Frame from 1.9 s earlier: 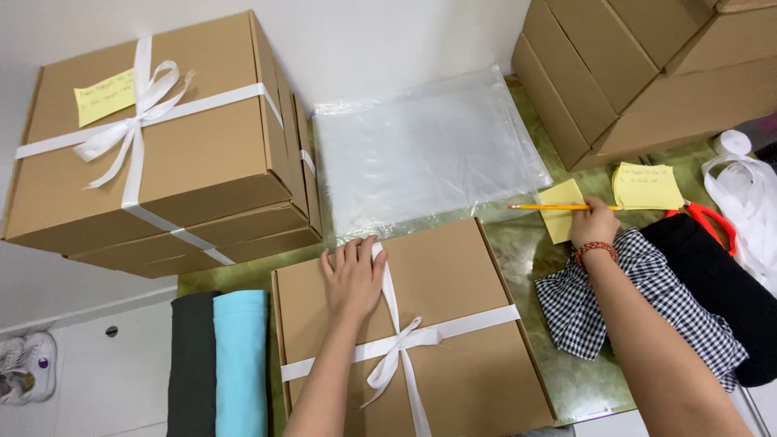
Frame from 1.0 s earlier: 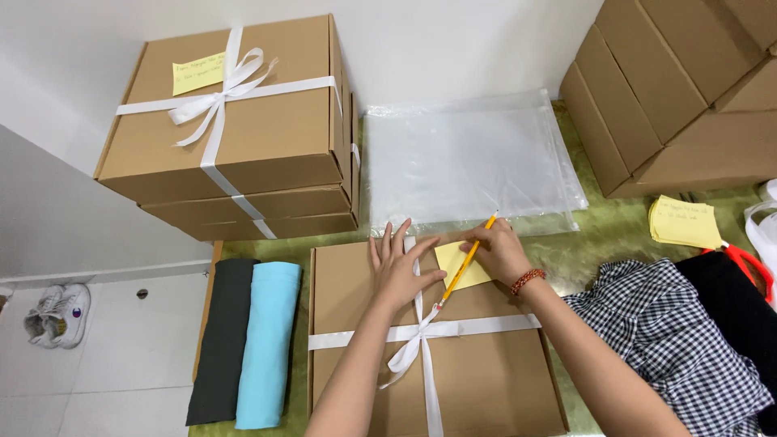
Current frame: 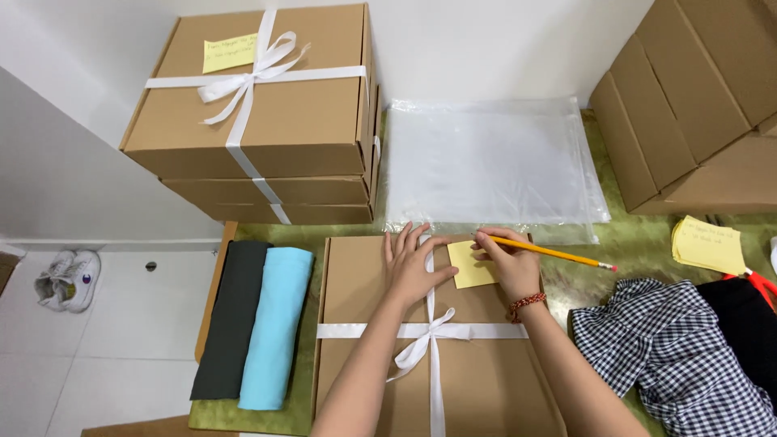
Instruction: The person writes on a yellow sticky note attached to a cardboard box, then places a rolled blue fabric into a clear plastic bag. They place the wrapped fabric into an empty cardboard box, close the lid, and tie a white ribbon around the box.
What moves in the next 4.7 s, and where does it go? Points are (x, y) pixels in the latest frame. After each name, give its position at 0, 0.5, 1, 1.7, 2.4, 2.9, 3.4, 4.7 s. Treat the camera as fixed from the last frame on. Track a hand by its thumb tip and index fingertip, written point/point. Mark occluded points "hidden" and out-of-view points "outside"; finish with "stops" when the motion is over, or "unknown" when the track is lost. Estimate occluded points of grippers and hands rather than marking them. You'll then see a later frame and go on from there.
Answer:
yellow pencil: (546, 251) (509, 237) (512, 238) (519, 242) (517, 242) (517, 239) (519, 244) (530, 243)
right hand: (477, 234)/(479, 230) (457, 238)/(466, 247) (464, 245)/(469, 252) (468, 244)/(473, 251) (466, 242)/(470, 250) (470, 244)/(474, 250) (474, 247)/(477, 254) (480, 243)/(483, 251)

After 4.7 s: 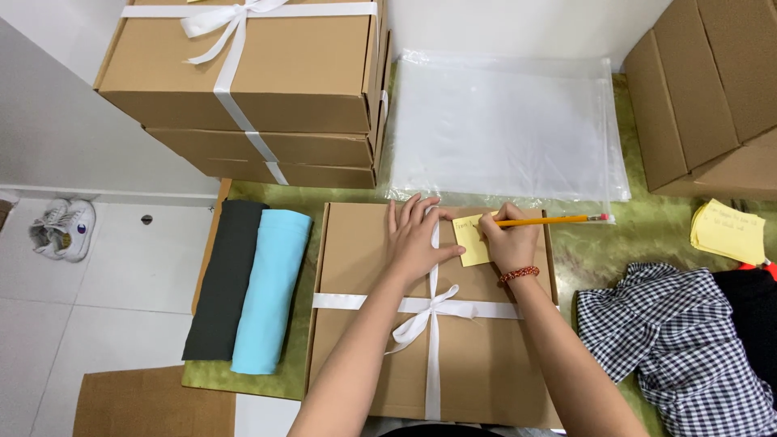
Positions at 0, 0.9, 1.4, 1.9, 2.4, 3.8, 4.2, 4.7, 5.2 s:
yellow pencil: (543, 221) (544, 224) (548, 225) (550, 224) (554, 226) (555, 228) (559, 230) (565, 231) (566, 229)
right hand: (488, 218)/(491, 227) (490, 220)/(493, 230) (490, 217)/(494, 227) (495, 218)/(498, 228) (499, 217)/(502, 227) (500, 211)/(502, 222) (502, 215)/(508, 225) (507, 215)/(510, 227) (510, 215)/(513, 227)

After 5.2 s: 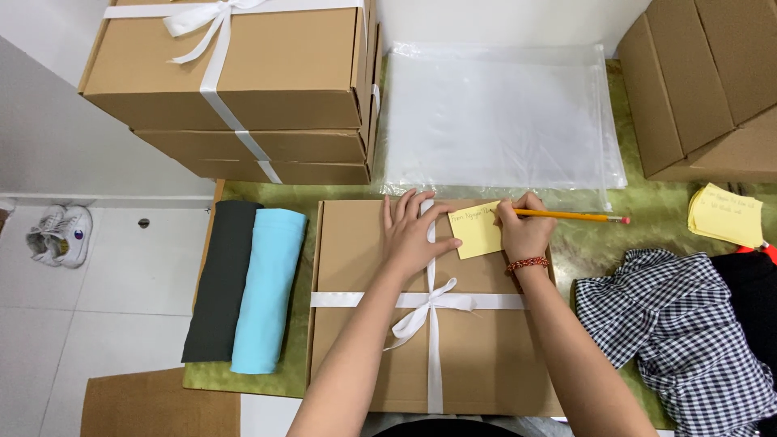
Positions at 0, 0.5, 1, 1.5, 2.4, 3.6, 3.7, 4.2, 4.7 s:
yellow pencil: (561, 215) (560, 214) (566, 215) (568, 217) (575, 219) (581, 218) (579, 219) (586, 226) (527, 224)
right hand: (504, 203)/(507, 215) (511, 206)/(512, 217) (507, 202)/(510, 214) (511, 201)/(512, 212) (520, 198)/(520, 211) (529, 200)/(527, 210) (530, 201)/(527, 210) (522, 199)/(524, 212) (472, 217)/(477, 231)

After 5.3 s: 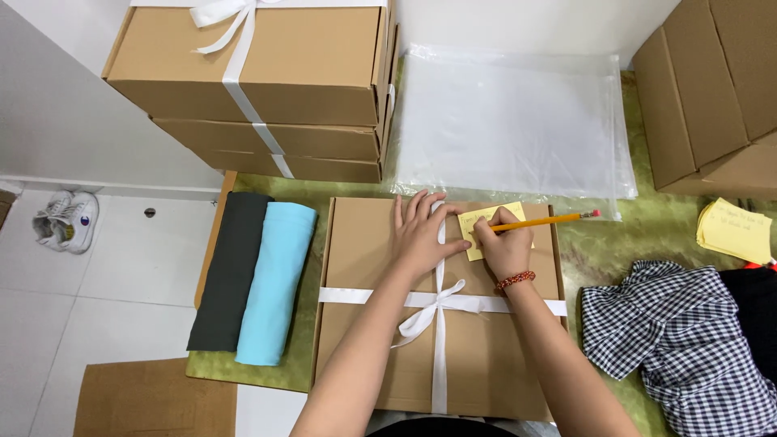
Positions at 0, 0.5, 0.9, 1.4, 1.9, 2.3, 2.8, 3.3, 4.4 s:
yellow pencil: (534, 222) (537, 229) (557, 234) (538, 213) (536, 215) (535, 214) (539, 215) (543, 211) (548, 211)
right hand: (483, 222)/(486, 234) (486, 225)/(488, 237) (487, 210)/(498, 211) (482, 214)/(493, 227) (482, 217)/(491, 230) (488, 221)/(493, 230) (490, 220)/(493, 230) (491, 216)/(495, 228) (499, 216)/(502, 228)

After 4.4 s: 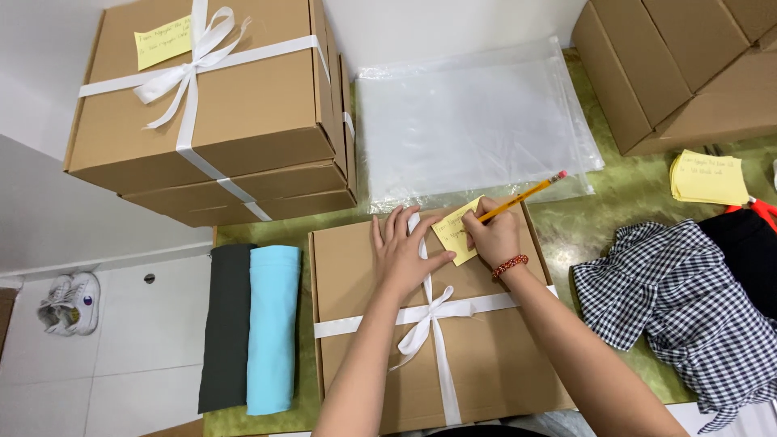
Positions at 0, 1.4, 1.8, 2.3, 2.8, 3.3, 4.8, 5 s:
yellow pencil: (515, 202) (528, 198) (526, 198) (525, 199) (530, 197) (533, 195) (546, 191) (544, 191)
right hand: (470, 216)/(474, 227) (479, 207)/(482, 221) (480, 210)/(483, 224) (480, 211)/(484, 223) (487, 208)/(490, 220) (488, 208)/(490, 220) (500, 200)/(500, 212) (498, 204)/(501, 213)

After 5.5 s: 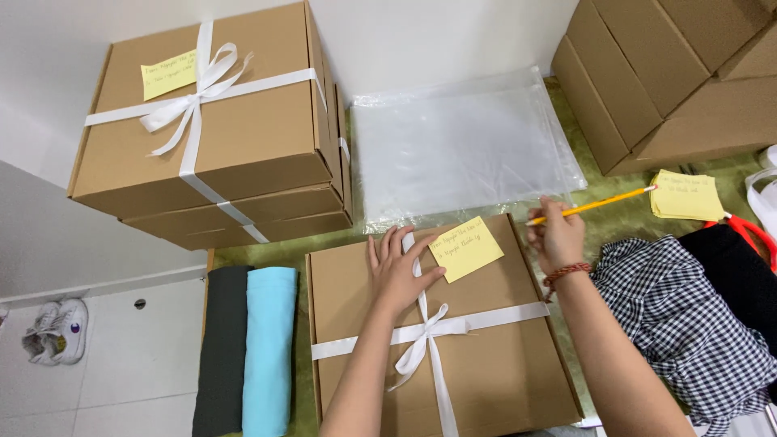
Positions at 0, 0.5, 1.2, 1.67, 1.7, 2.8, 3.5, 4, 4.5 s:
yellow sticky note pad: (466, 249) (464, 264) (459, 263) (466, 262) (468, 261) (533, 238) (496, 228) (510, 228) (536, 230)
single handwritten yellow sticky note: hidden hidden hidden hidden hidden (523, 214) (491, 215) (506, 220) (557, 269)
left hand: (445, 272)/(434, 238) (439, 267)/(439, 246) (468, 282)/(459, 273) (457, 270)/(458, 270) (457, 269)/(458, 270) (530, 234)/(531, 227) (502, 235)/(503, 232) (507, 244)/(509, 238) (553, 286)/(561, 284)
right hand: (542, 197)/(546, 208) (578, 241)/(608, 232) (511, 260)/(502, 251) (494, 267)/(497, 257) (494, 268)/(498, 259) (543, 223)/(537, 217) (526, 211)/(512, 211) (536, 217)/(527, 218) (545, 225)/(537, 227)

